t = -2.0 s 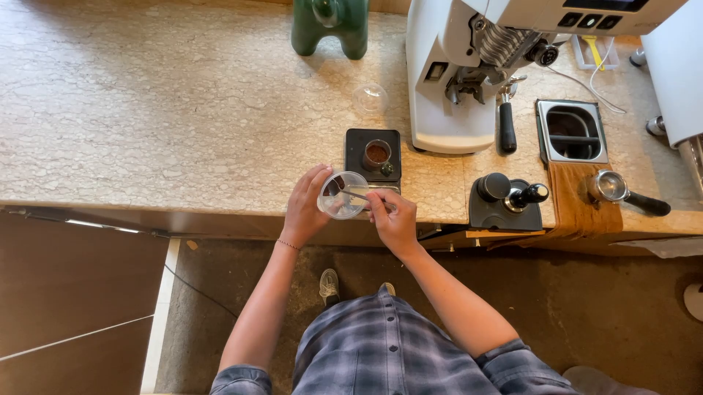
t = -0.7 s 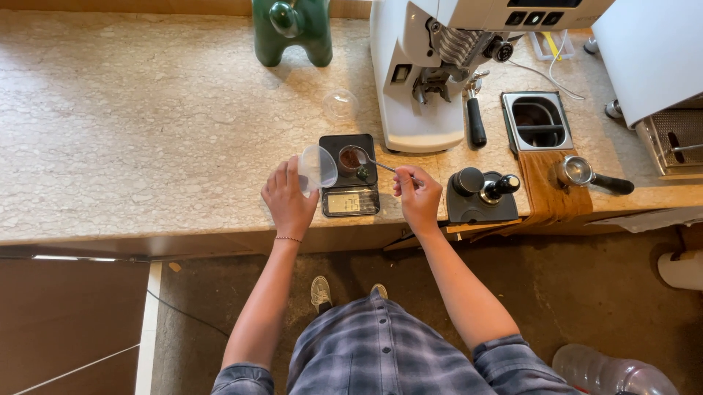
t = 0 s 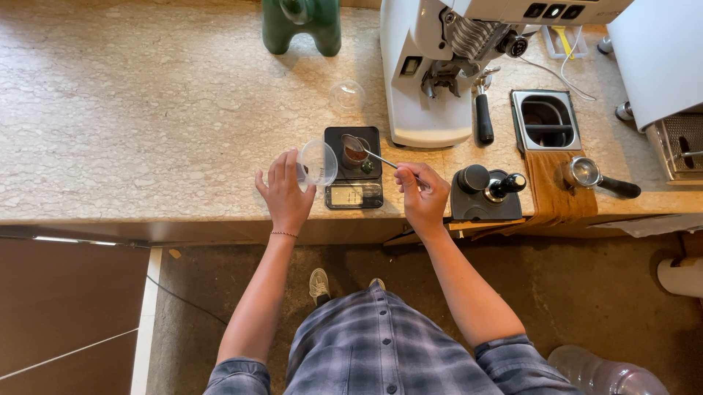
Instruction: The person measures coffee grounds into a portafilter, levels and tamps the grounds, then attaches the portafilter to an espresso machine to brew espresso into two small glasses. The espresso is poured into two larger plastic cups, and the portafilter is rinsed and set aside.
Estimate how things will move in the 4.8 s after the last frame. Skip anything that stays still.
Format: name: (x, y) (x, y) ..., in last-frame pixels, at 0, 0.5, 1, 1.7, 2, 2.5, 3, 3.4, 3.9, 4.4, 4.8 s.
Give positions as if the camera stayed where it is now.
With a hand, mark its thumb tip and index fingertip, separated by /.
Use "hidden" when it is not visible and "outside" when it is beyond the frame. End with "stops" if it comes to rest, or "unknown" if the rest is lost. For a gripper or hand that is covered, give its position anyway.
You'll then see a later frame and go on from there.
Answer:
clear plastic cup: (315, 163) (329, 180) (335, 184) (334, 161) (319, 163) (315, 163) (317, 162) (317, 163) (322, 164) (299, 149) (292, 147)
metal spoon: (379, 158) (351, 185) (353, 187) (384, 168) (388, 162) (388, 155) (382, 157) (370, 161) (339, 170) (313, 135) (313, 135)
small clear dosing cup: (355, 154) (355, 154) (355, 154) (355, 154) (355, 154) (355, 154) (355, 154) (355, 154) (355, 154) (357, 153) (392, 151)
left hand: (309, 183)/(295, 150) (333, 185)/(313, 157) (338, 190)/(322, 160) (328, 180)/(313, 150) (315, 182)/(300, 152) (311, 184)/(295, 154) (312, 184)/(297, 153) (312, 184)/(296, 154) (328, 178)/(301, 150) (318, 167)/(283, 143) (320, 169)/(283, 137)
right hand: (401, 166)/(397, 166) (365, 189)/(363, 191) (362, 184)/(359, 190) (411, 166)/(404, 172) (404, 166)/(402, 171) (399, 165)/(397, 163) (398, 167)/(395, 164) (388, 170)/(385, 168) (354, 172)/(353, 169) (348, 175)/(376, 133) (377, 162)/(401, 136)

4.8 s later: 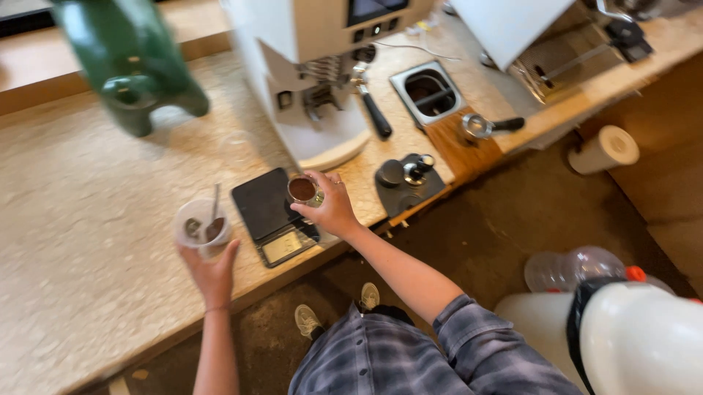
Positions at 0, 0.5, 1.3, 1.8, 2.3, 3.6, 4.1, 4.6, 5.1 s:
small clear dosing cup: (303, 191) (478, 159) (573, 153) (575, 134) (523, 111) (507, 117) (502, 120) (517, 112) (511, 117)
portafilter with black handle: (489, 126) (489, 126) (489, 126) (489, 136) (525, 142) (494, 153) stops
left hand: (240, 242)/(185, 229) (359, 289)/(355, 280) (532, 148)/(514, 155) (500, 130)/(495, 143) (534, 149)/(529, 152) (495, 152)/(495, 155) stops
right hand: (293, 210)/(304, 175) (467, 167)/(483, 149) (557, 162)/(582, 140) (567, 146)/(579, 118) (519, 124)/(531, 90) (505, 132)/(515, 95) (506, 135)/(508, 105) (519, 125)/(537, 88) (516, 131)/(524, 90)

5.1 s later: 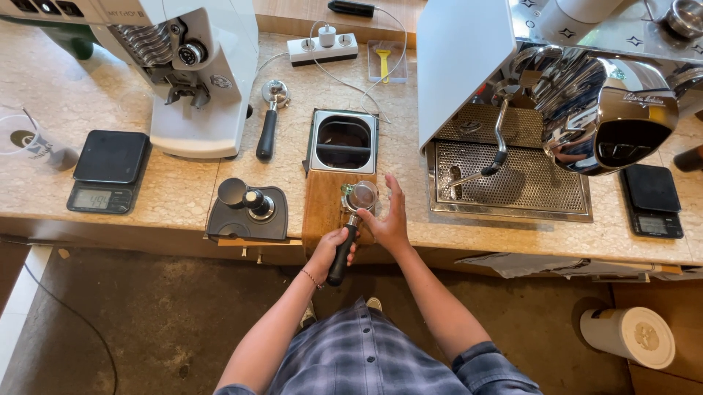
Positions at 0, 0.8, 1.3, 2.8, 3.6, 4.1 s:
small clear dosing cup: (362, 196) (361, 199) (361, 196) (362, 195) (364, 173) (363, 191)
portafilter with black handle: (350, 225) (352, 226) (352, 225) (351, 225) (351, 224) (310, 251)
left hand: (349, 228)/(358, 233) (349, 229)/(358, 234) (349, 228)/(358, 234) (349, 228)/(358, 233) (348, 228)/(356, 233) (307, 256)/(318, 259)
right hand: (356, 213)/(390, 176) (353, 214)/(365, 181) (356, 215)/(381, 170) (356, 211)/(371, 181) (370, 177)/(375, 176) (352, 198)/(365, 166)

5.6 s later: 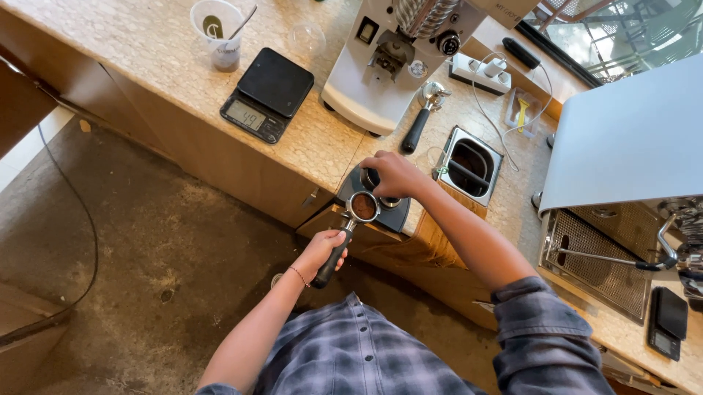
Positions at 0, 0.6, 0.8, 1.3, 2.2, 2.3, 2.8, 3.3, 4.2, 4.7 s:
round black coffee leveler: (371, 176) (362, 205) (361, 206) (363, 206) (372, 173) stops
steel tamper with black handle: (390, 197) (390, 197) (390, 197) (389, 197) (389, 196) (390, 194) (361, 206) (358, 206) (359, 203) (394, 193)
right hand: (375, 193)/(362, 170) (370, 222)/(354, 197) (372, 234)/(345, 191) (354, 195)/(385, 203) (380, 201)/(388, 177) (387, 203)/(393, 189) (361, 214)/(372, 203) (360, 216)/(372, 205) (362, 212)/(374, 201) (394, 202)/(401, 190)

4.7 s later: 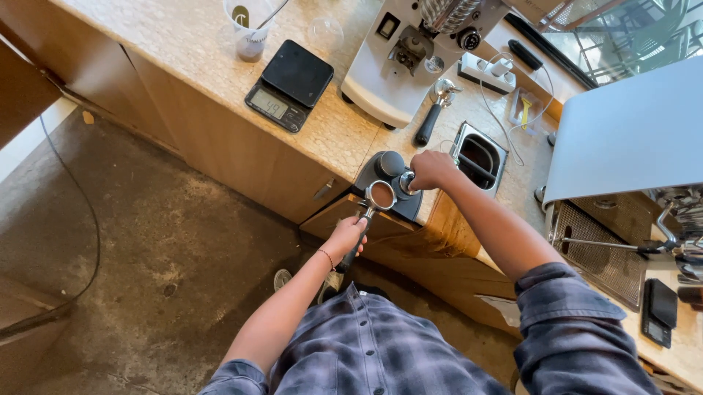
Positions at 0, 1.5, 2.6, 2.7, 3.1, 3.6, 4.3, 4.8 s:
portafilter with black handle: (368, 216) (550, 330) (665, 279) (655, 267) (678, 286) (685, 289) (699, 296) (666, 290)
left hand: (364, 220)/(367, 228) (534, 327)/(530, 336) (606, 278)/(599, 284) (580, 269)/(568, 269) (585, 236)/(567, 228) (676, 206)/(665, 173) (670, 195)/(653, 162) outside/(680, 195)
right hand: (410, 189)/(417, 179) (588, 322)/(593, 312) (647, 289)/(645, 278) (648, 267)/(644, 262) (669, 293)/(663, 287) (698, 286)/(674, 310) (702, 283)/(702, 321) (652, 326)/(637, 325)

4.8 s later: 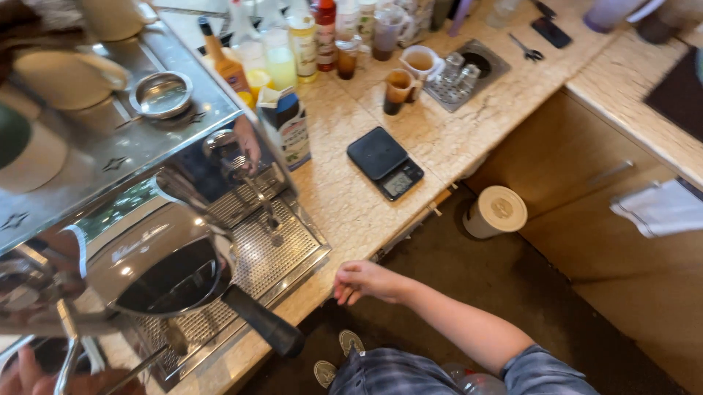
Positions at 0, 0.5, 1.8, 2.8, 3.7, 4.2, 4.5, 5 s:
small shot glass: (449, 69) (449, 69) (453, 70) (376, 158) (378, 147) (355, 221) (300, 263) hidden
small shot glass: (466, 80) (466, 80) (504, 66) (393, 145) (397, 140) (372, 200) (321, 240) (251, 257)
black digital scale: (386, 162) (386, 162) (386, 162) (386, 162) (390, 164) (375, 230) (324, 272) (257, 307)
left hand: (54, 311)/(35, 309) (350, 314)/(345, 307) (460, 77)/(456, 65) (391, 167)/(370, 152) (388, 160)/(365, 146) (370, 231)/(337, 224) (315, 276)/(280, 269) (239, 294)/(215, 288)
right hand: (337, 274)/(335, 284) (479, 135)/(484, 132) (500, 71)/(513, 59) (401, 157)/(391, 132) (400, 153)/(393, 126) (385, 217)/(364, 186) (334, 259)/(314, 226) (259, 279)/(247, 245)

